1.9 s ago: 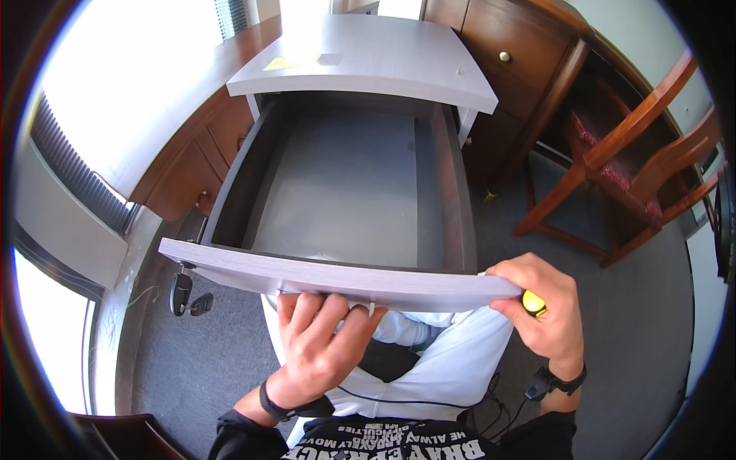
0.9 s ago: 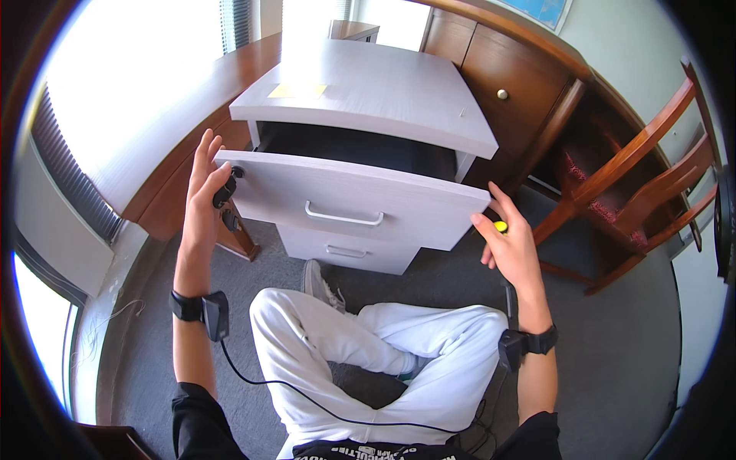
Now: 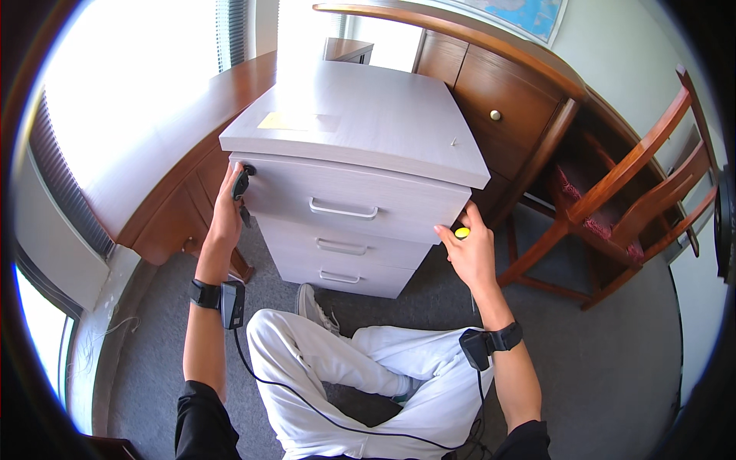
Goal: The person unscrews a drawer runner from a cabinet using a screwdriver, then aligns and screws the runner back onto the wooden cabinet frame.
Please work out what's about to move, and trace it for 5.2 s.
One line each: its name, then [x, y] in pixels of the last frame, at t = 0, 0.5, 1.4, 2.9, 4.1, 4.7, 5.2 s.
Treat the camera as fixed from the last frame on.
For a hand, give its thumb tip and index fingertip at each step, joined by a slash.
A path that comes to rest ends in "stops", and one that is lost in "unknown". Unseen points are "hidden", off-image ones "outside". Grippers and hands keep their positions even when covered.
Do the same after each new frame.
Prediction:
black and yellow screwdriver: [462, 233] [453, 224] [454, 196] hidden [509, 308] [544, 355] [571, 395]
grey-fronted drawer with lock: [348, 190] [346, 181] [364, 176] [401, 164] [442, 247] [477, 264] [481, 274]
small grey wooden cabinet: [354, 153] [357, 167] [362, 168] [360, 168] [356, 173] [359, 208] [353, 251]
left hand: [234, 168]/[243, 158] [234, 161]/[245, 153] [249, 195]/[247, 166] [317, 196]/[304, 152] [330, 168]/[333, 131] [379, 226]/[375, 190] [373, 309]/[391, 276]
right hand: [437, 229]/[456, 200] [434, 220]/[456, 190] [440, 197]/[458, 170] [403, 196]/[408, 172] [501, 298]/[504, 279] [541, 294]/[549, 269] [590, 403]/[614, 383]

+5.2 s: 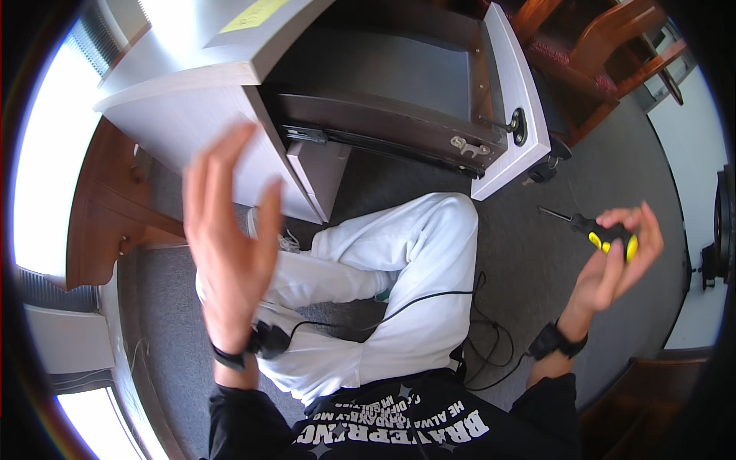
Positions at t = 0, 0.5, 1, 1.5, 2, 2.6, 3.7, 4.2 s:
black and yellow screwdriver: [593, 230] [435, 269] [376, 315] [381, 310] [401, 268] [413, 247] [428, 255] [433, 256]
grey-fronted drawer with lock: [403, 92] [403, 92] [403, 92] [403, 92] [402, 105] [408, 109] stops
left hand: [266, 181]/[258, 127] [433, 289]/[451, 287] [374, 350]/[385, 310] [381, 345]/[361, 312] [390, 308]/[383, 271] [405, 283]/[397, 253] [422, 297]/[413, 264] [430, 298]/[417, 273]
right hand: [624, 238]/[644, 206] [404, 371]/[389, 382] [442, 326]/[444, 319] [574, 226]/[571, 204] [533, 119]/[524, 104] [517, 112]/[520, 117] [507, 124]/[513, 125] [506, 124]/[508, 125]

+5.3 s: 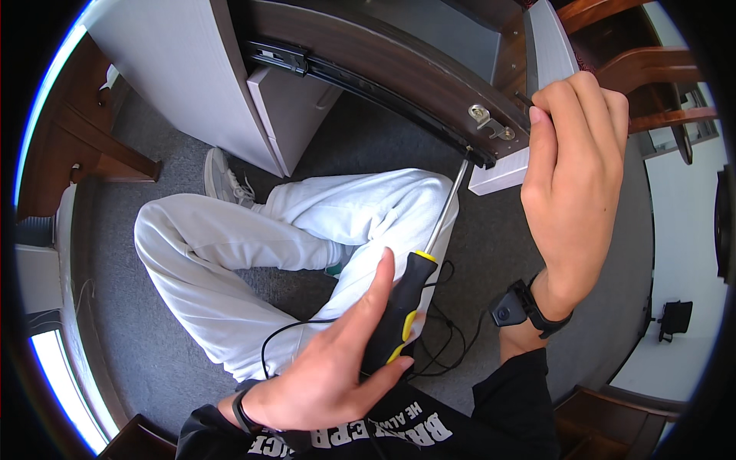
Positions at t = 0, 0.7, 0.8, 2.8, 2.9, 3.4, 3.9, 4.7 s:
black and yellow screwdriver: [422, 261] [404, 248] [406, 249] [416, 262] [405, 260] [409, 262] [405, 257] [395, 266]
left hand: [405, 368]/[388, 255] [333, 282]/[400, 280] [343, 298]/[393, 278] [418, 351]/[410, 288] [408, 335]/[390, 270] [373, 309]/[391, 266] [373, 329]/[367, 260] [360, 345]/[367, 273]
right hand: [549, 111]/[546, 108] [548, 115]/[546, 108] [548, 116]/[546, 108] [538, 113]/[530, 103] [532, 109]/[525, 102] [540, 109]/[534, 105] [540, 110]/[534, 106] [537, 111]/[534, 111]

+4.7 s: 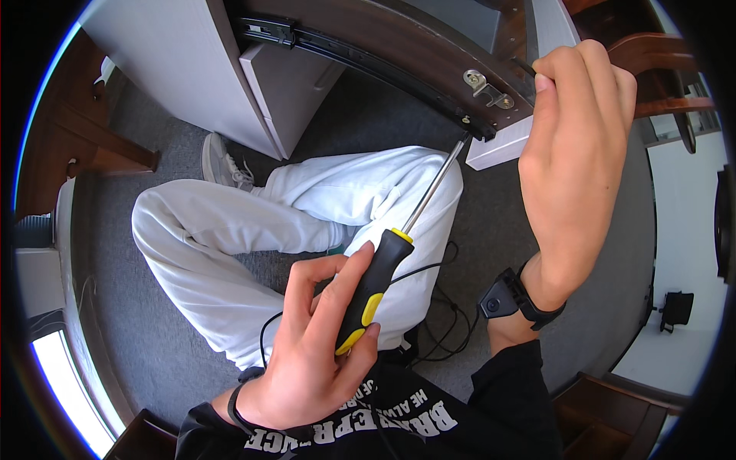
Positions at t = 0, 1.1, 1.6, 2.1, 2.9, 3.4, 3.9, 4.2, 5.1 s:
black and yellow screwdriver: [398, 240] [399, 234] [398, 232] [410, 238] [394, 221] [423, 240] [429, 234] [434, 243] [446, 243]
left hand: [363, 326]/[368, 248] [372, 320]/[372, 244] [375, 314]/[373, 238] [395, 315]/[382, 242] [324, 259]/[406, 246] [421, 342]/[393, 273] [401, 321]/[425, 268] [418, 340]/[433, 281] [424, 334]/[446, 288]

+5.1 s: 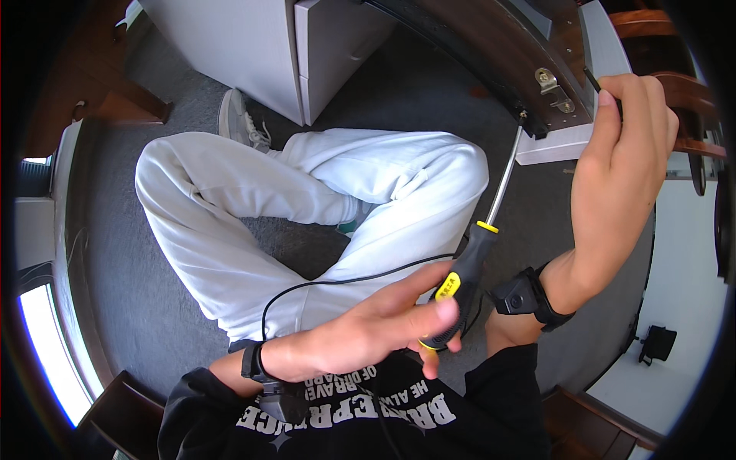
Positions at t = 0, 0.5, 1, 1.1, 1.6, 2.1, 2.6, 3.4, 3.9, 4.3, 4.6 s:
black and yellow screwdriver: [484, 232] [481, 227] [472, 227] [470, 225] [464, 222] [467, 219] [465, 208] [454, 208] [454, 198] [450, 209] [469, 217]
grey-fronted drawer with lock: [500, 29] [500, 31] [499, 28] [499, 29] [497, 29] [498, 23] [490, 16] stops
left hand: [458, 323]/[471, 278] [446, 327]/[457, 269] [454, 341]/[456, 274] [450, 340]/[448, 273] [407, 288]/[440, 275] [418, 342]/[412, 233] [409, 321]/[408, 235] [416, 311]/[402, 223] [352, 226]/[429, 248] [428, 322]/[412, 220] [446, 296]/[443, 240]
right hand: [611, 95]/[606, 86] [610, 93]/[605, 84] [610, 95]/[604, 85] [610, 93]/[604, 83] [607, 94]/[602, 84] [578, 118]/[604, 84] [559, 125]/[597, 81] stops

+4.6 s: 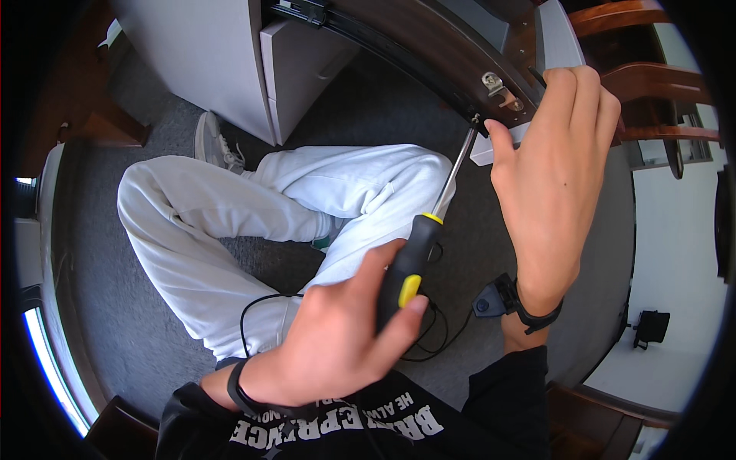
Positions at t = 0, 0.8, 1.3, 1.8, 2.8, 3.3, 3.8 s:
black and yellow screwdriver: [428, 224] [421, 223] [405, 210] [421, 219] [401, 212] [422, 230] [413, 228]
left hand: [411, 299]/[405, 247] [370, 301]/[392, 240] [353, 244]/[397, 239] [370, 290]/[391, 247] [332, 281]/[363, 260] [373, 310]/[379, 269] [389, 311]/[391, 266]

